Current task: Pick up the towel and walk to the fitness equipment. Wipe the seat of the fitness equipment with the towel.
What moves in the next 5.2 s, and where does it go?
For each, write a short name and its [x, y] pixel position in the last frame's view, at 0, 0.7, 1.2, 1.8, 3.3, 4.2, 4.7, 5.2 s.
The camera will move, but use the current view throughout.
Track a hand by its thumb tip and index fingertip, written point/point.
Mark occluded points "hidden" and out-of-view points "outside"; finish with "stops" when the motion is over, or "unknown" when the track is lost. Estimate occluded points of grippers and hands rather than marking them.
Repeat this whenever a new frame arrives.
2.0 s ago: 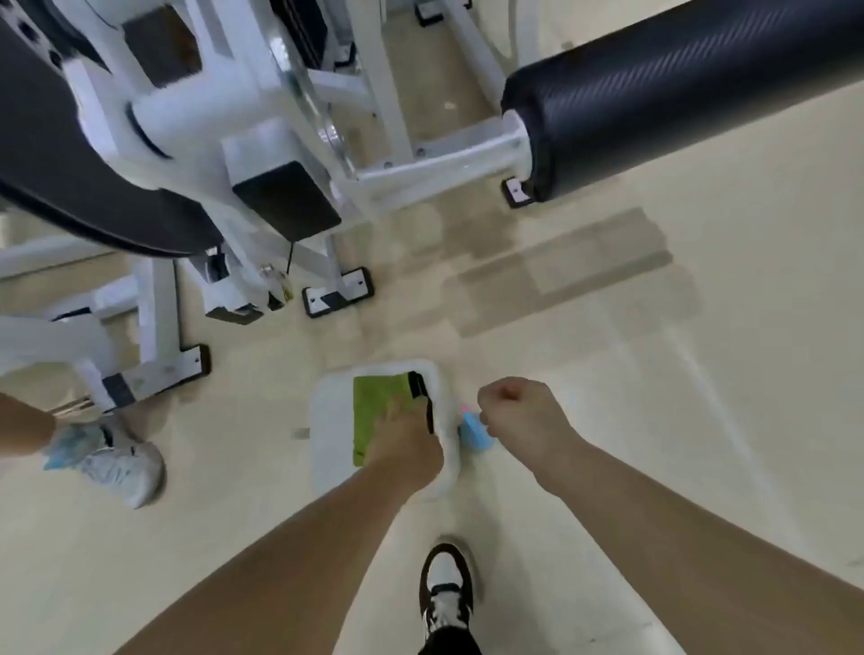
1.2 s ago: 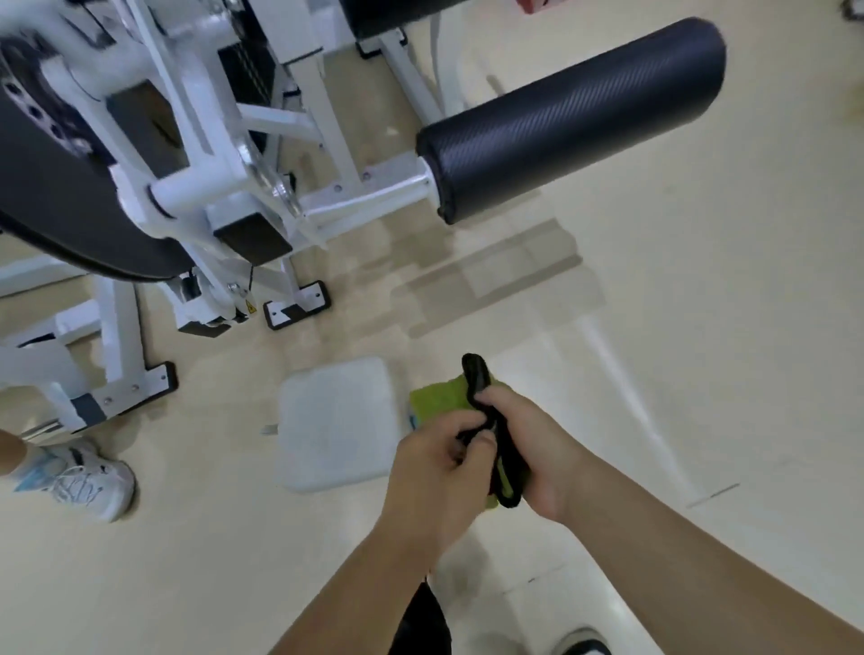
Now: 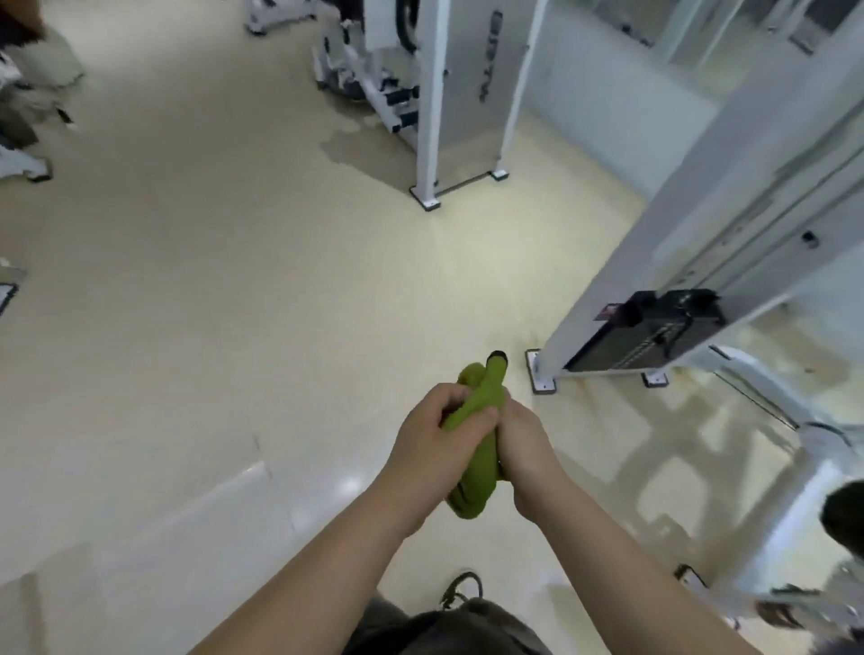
green towel with black trim: [479, 435] [810, 453] outside outside outside outside outside outside
left hand: [493, 411]/[489, 409] [809, 438]/[811, 433] outside outside outside outside outside outside
right hand: [484, 390]/[461, 413] [836, 435]/[807, 451] outside outside outside outside outside outside

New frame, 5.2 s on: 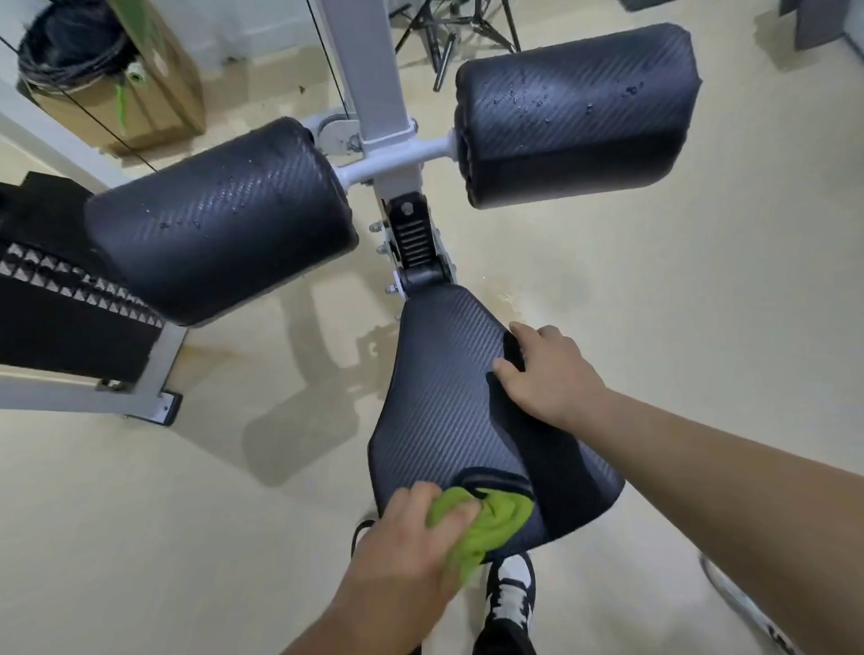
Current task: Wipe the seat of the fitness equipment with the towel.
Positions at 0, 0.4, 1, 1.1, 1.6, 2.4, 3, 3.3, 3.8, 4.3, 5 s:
green towel with black trim: [483, 520] [411, 312] [355, 432] [387, 368] [377, 541] [510, 428] [481, 305] [493, 297] [601, 394] [577, 544] [513, 374]
left hand: [463, 566]/[476, 511] [406, 323]/[397, 298] [360, 406]/[366, 423] [384, 349]/[395, 352] [363, 509]/[366, 517] [504, 433]/[508, 384] [484, 438]/[424, 342] [476, 437]/[419, 342] [482, 439]/[421, 342] [482, 435]/[430, 359] [390, 468]/[391, 417]
right hand: [495, 357]/[511, 328] [441, 367]/[490, 303] [442, 367]/[489, 301] [443, 368]/[489, 301] [445, 373]/[486, 307] [476, 392]/[474, 382] [480, 320]/[497, 305] [471, 282]/[474, 289] [580, 351]/[579, 372] [631, 491]/[606, 507] [479, 394]/[526, 366]

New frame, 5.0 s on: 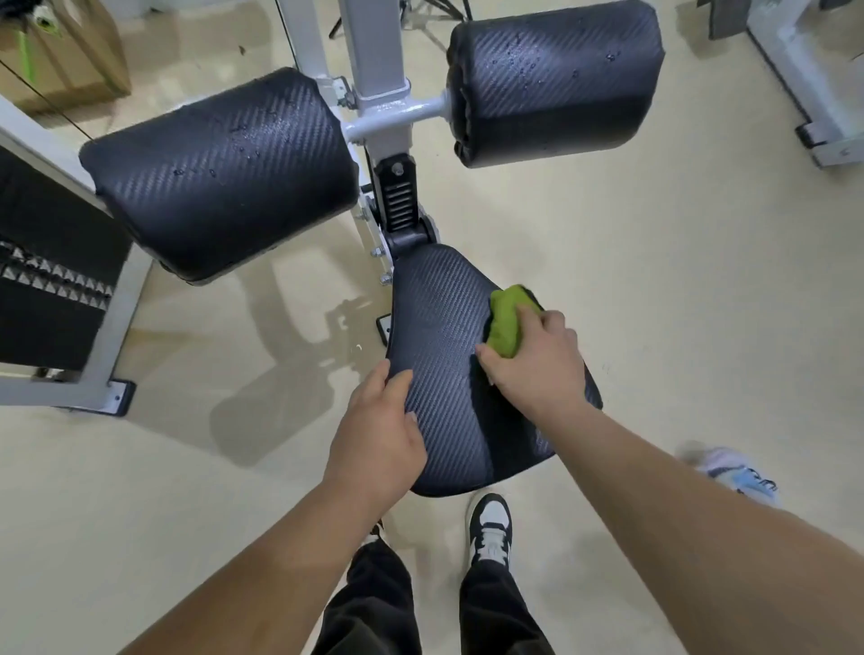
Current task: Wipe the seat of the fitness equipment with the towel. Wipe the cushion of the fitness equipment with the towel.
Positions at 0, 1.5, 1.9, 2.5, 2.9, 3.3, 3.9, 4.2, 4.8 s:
green towel with black trim: [509, 320] [250, 193] [161, 105] [130, 99] [290, 31] [134, 117] [113, 158] [237, 49] [197, 51]
left hand: [407, 409]/[402, 366] [231, 161]/[180, 121] [227, 154]/[175, 104] [152, 161]/[133, 97] [290, 70]/[295, 20] [190, 148]/[159, 117] [72, 111]/[74, 142] [248, 51]/[242, 41] [221, 52]/[211, 51]
right hand: [482, 339]/[518, 314] [365, 77]/[348, 93] [335, 109]/[285, 74] [362, 128]/[289, 92] [371, 135]/[287, 99] [306, 96]/[306, 95] [298, 94]/[314, 111] [315, 116]/[299, 104] [303, 101]/[293, 91]

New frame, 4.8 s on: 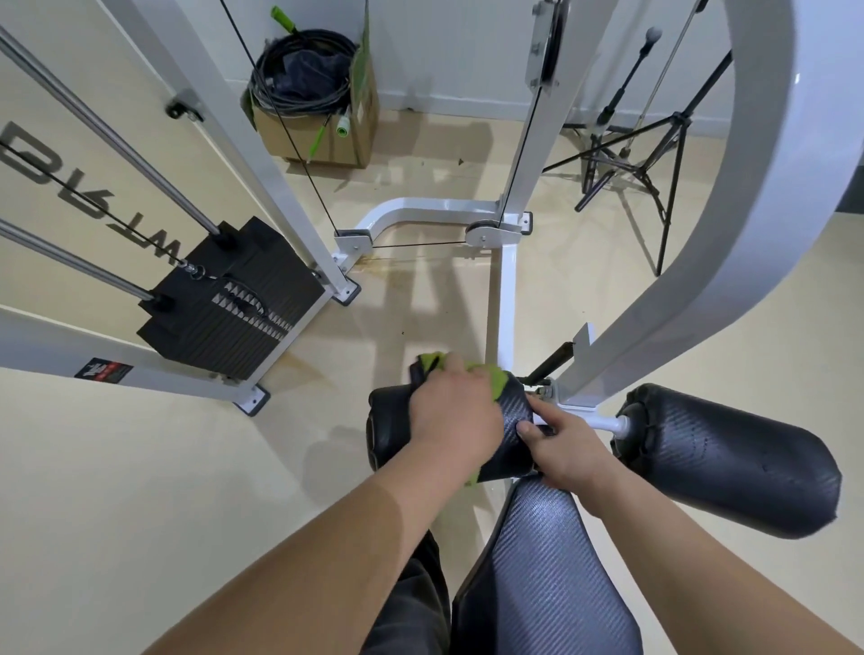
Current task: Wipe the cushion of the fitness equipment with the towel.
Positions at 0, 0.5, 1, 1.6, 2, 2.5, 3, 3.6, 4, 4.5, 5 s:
green towel with black trim: [470, 381] [427, 413] [413, 417] [511, 401] [408, 410] [414, 435] [510, 434] [512, 426] [457, 426] [413, 435] [409, 439]
left hand: [486, 398]/[477, 376] [430, 385]/[422, 372] [411, 403]/[405, 371] [510, 392]/[503, 371] [395, 383]/[394, 373] [406, 427]/[402, 393] [498, 428]/[526, 392] [514, 424]/[525, 387] [456, 418]/[464, 386] [397, 409]/[416, 386] [386, 419]/[409, 393]
right hand: [520, 421]/[513, 396] [520, 419]/[517, 393] [523, 425]/[520, 401] [521, 417]/[509, 412] [516, 407]/[512, 385] [514, 434]/[523, 432] [522, 463]/[521, 429] [526, 455]/[515, 424] [513, 431]/[523, 430] [516, 443]/[521, 429] [521, 468]/[525, 453]

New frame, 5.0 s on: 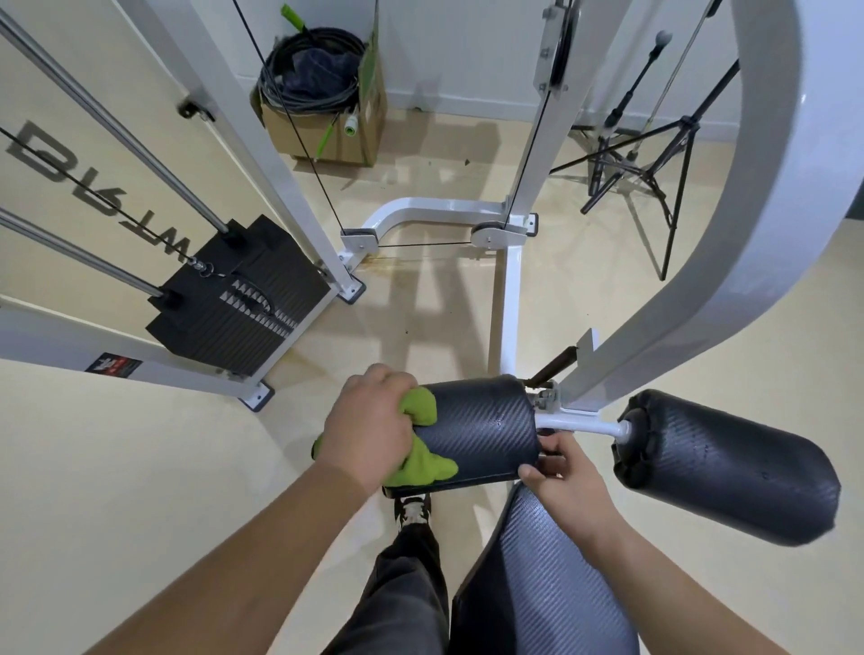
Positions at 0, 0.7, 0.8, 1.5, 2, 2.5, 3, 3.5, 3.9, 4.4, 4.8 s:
green towel with black trim: [413, 439] [437, 432] [477, 424] [454, 428] [426, 408] [457, 410] [467, 429] [532, 428] [507, 435] [733, 452] [830, 459]
left hand: [390, 419]/[413, 394] [438, 397]/[428, 388] [508, 418]/[504, 402] [454, 410]/[454, 381] [412, 379]/[416, 357] [450, 390]/[452, 355] [453, 437]/[476, 397] [526, 432]/[553, 397] [516, 460]/[516, 418] [739, 452]/[746, 405] [824, 516]/[860, 469]
right hand: [523, 470]/[527, 455] [516, 455]/[526, 421] [521, 467]/[521, 435] [502, 438]/[521, 414] [511, 433]/[539, 455] [518, 443]/[520, 422] [546, 465]/[527, 455] [522, 470]/[530, 452] [540, 493]/[524, 457] [859, 499]/[839, 467] [836, 493]/[812, 476]

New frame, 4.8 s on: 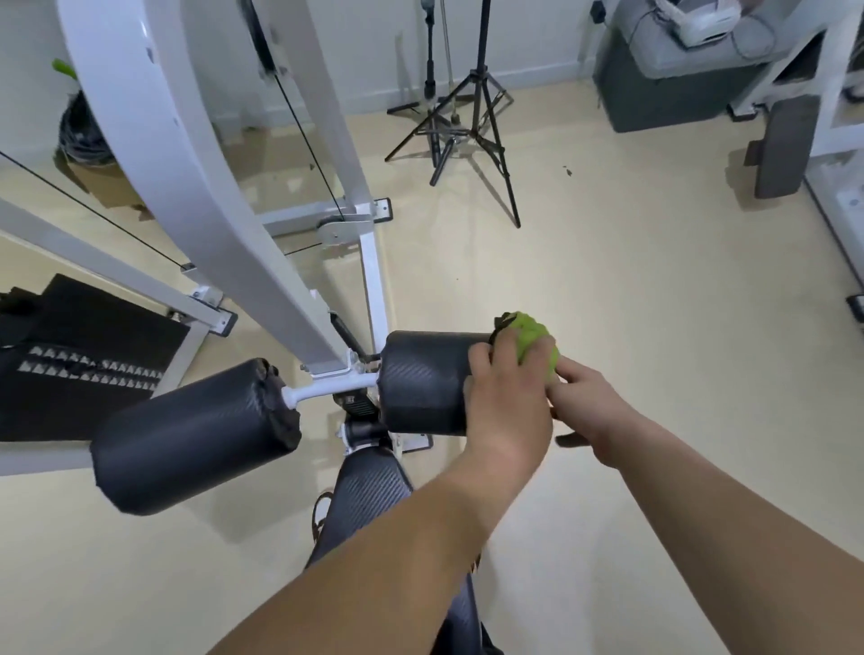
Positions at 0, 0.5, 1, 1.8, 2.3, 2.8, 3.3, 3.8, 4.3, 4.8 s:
green towel with black trim: [527, 344] [530, 349] [412, 359] [465, 351] [521, 344] [452, 358] [420, 365] [406, 335] [435, 351] [438, 393]
left hand: [535, 399]/[548, 346] [539, 401]/[554, 367] [412, 374]/[417, 335] [468, 397]/[488, 358] [529, 365]/[545, 345] [451, 394]/[473, 361] [414, 354]/[428, 325] [409, 352]/[420, 329] [417, 360]/[452, 335] [415, 416]/[452, 386]
right hand: [535, 374]/[515, 364] [526, 369]/[508, 340] [528, 418]/[534, 409] [536, 354]/[524, 352] [543, 370]/[519, 372] [535, 399]/[535, 373] [540, 396]/[537, 382] [535, 385]/[536, 352] [538, 386]/[538, 354] [526, 377]/[538, 363]

